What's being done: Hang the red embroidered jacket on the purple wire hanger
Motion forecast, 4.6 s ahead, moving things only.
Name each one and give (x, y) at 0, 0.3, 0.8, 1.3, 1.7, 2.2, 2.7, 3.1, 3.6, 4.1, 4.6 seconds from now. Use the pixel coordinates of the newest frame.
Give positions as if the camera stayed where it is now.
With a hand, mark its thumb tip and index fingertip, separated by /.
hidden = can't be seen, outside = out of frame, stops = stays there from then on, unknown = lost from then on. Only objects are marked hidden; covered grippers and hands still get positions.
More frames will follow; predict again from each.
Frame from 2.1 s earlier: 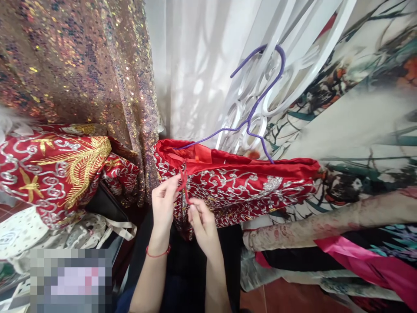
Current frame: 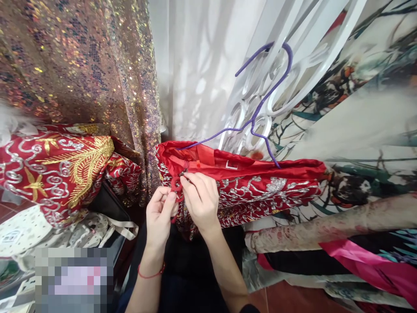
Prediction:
red embroidered skirt with drawstring: (237, 191) (238, 189) (233, 189) (231, 192) (238, 190) (233, 191) (234, 191) (220, 197) (224, 199) (220, 199) (218, 201)
left hand: (173, 193)/(171, 198) (172, 191)/(171, 198) (178, 189)/(176, 190) (165, 177)/(165, 178) (181, 165)/(176, 166) (179, 150)/(182, 152) (176, 148)/(176, 150) (169, 154)/(172, 159) (169, 152)/(179, 167) (191, 170)/(187, 168) (190, 164)/(186, 162)
right hand: (185, 185)/(177, 180) (183, 188)/(177, 188) (176, 204)/(178, 181) (197, 188)/(195, 199) (199, 173)/(200, 161) (183, 155)/(187, 154) (199, 148)/(193, 155) (202, 165)/(200, 169) (211, 162)/(204, 167) (199, 156)/(189, 150) (188, 158)/(181, 157)

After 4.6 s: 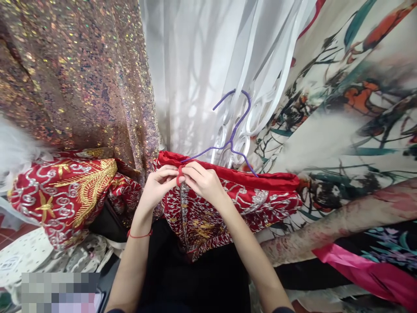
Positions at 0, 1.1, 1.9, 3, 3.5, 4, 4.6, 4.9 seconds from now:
red embroidered skirt with drawstring: (214, 214) (212, 202) (213, 202) (211, 198) (202, 202) (224, 213) stops
red and gold embroidered jacket: (73, 193) (73, 193) (73, 193) (73, 193) (73, 193) (56, 202) (42, 204) (118, 196)
left hand: (185, 180)/(182, 178) (160, 160)/(159, 162) (161, 154)/(162, 156) (162, 155)/(161, 159) (162, 174)/(156, 160) (139, 213)/(140, 209) (65, 191)/(55, 182) (97, 168)/(112, 180)
right hand: (183, 174)/(178, 174) (223, 169)/(217, 168) (277, 180)/(279, 180) (287, 177)/(284, 187) (220, 188)/(218, 176) (88, 204)/(69, 207) (95, 167)/(95, 164) (125, 165)/(129, 152)

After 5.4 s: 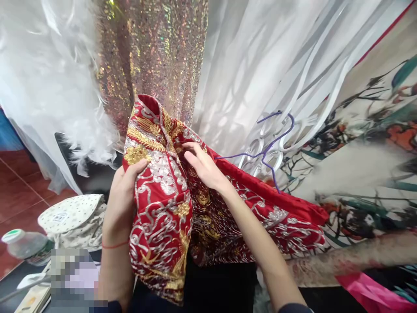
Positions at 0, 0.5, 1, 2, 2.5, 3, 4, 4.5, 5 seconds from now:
red and gold embroidered jacket: (163, 191) (147, 201) (136, 205) (134, 198) (173, 176) (165, 168) (161, 175) (169, 177) (165, 198)
left hand: (147, 161)/(148, 160) (128, 179)/(131, 178) (172, 174)/(137, 163) (107, 189)/(111, 175) (159, 169)/(165, 161) (124, 149)/(127, 142) (149, 134)/(149, 132) (161, 141)/(161, 143) (203, 155)/(207, 138)
right hand: (180, 154)/(181, 148) (171, 145)/(168, 146) (157, 134)/(151, 134) (168, 164)/(164, 161) (205, 121)/(205, 119) (215, 109)/(213, 100) unknown

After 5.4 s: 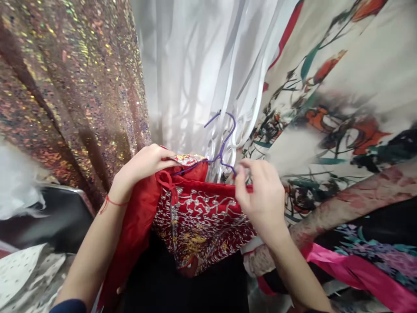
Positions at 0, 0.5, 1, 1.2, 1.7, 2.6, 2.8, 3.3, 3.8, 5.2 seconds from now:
red embroidered skirt with drawstring: (203, 216) (203, 216) (203, 216) (203, 216) (203, 216) (244, 236) (240, 237) (238, 242) (242, 234) (218, 187)
red and gold embroidered jacket: (138, 213) (152, 207) (129, 209) (124, 212) (130, 197) (176, 189) (182, 192) (201, 192) (194, 196) (204, 205)
left hand: (179, 162)/(177, 166) (201, 161)/(178, 164) (144, 182)/(122, 167) (125, 195)/(103, 193) (127, 156)/(125, 155) (249, 218)/(241, 210) (262, 215)/(248, 204) (255, 223)/(238, 209) (252, 208)/(236, 197) (212, 215)/(211, 216)
right hand: (235, 168)/(231, 162) (211, 182)/(221, 187) (255, 176)/(263, 183) (248, 181)/(255, 181) (257, 178)/(264, 183) (280, 198)/(290, 214) (281, 202)/(290, 216) (344, 230)/(333, 232) (316, 240)/(319, 252) (284, 213)/(277, 224)

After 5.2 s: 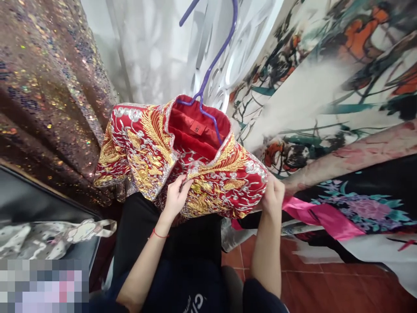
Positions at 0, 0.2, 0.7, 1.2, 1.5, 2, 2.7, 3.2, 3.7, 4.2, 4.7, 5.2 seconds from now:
red and gold embroidered jacket: (182, 170) (186, 163) (183, 169) (177, 167) (178, 163) (184, 168) (193, 165) (185, 167) (185, 169) (185, 169) (187, 166) (187, 165)
left hand: (192, 180)/(191, 181) (189, 172)/(188, 172) (191, 198)/(186, 195) (178, 183)/(175, 181) (177, 189)/(176, 191) (167, 208)/(156, 205) (187, 212)/(188, 213) (162, 194)/(169, 199) (167, 198)/(169, 199) (173, 214)/(171, 213) (174, 214)/(174, 217) (172, 213)/(175, 214)
right hand: (268, 174)/(257, 183) (288, 182)/(281, 194) (246, 206)/(259, 197) (258, 170)/(255, 180) (250, 175)/(249, 181) (169, 202)/(172, 194) (197, 176)/(197, 180) (200, 197)/(197, 196) (186, 204)/(183, 204) (180, 213)/(177, 214) (180, 214)/(176, 214) (177, 216)/(177, 223)

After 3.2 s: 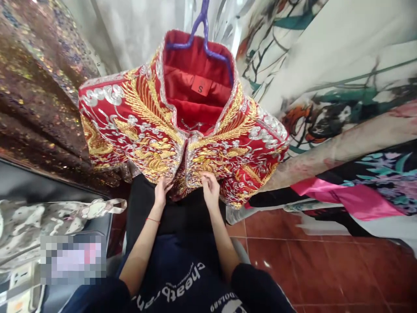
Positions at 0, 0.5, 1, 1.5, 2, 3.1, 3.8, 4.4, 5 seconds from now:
left hand: (164, 175)/(171, 179) (170, 179)/(172, 179) (176, 193)/(175, 193) (177, 193)/(178, 196) (175, 193)/(179, 194) (180, 198)/(172, 206) (180, 193)/(177, 201) (181, 194)/(178, 189) (182, 197)/(180, 191)
right hand: (202, 177)/(199, 175) (189, 184)/(187, 184) (184, 192)/(181, 193) (183, 193)/(179, 194) (180, 196)/(181, 202) (181, 196)/(177, 196) (182, 196)/(186, 204) (183, 196)/(182, 210) (180, 198)/(184, 204)

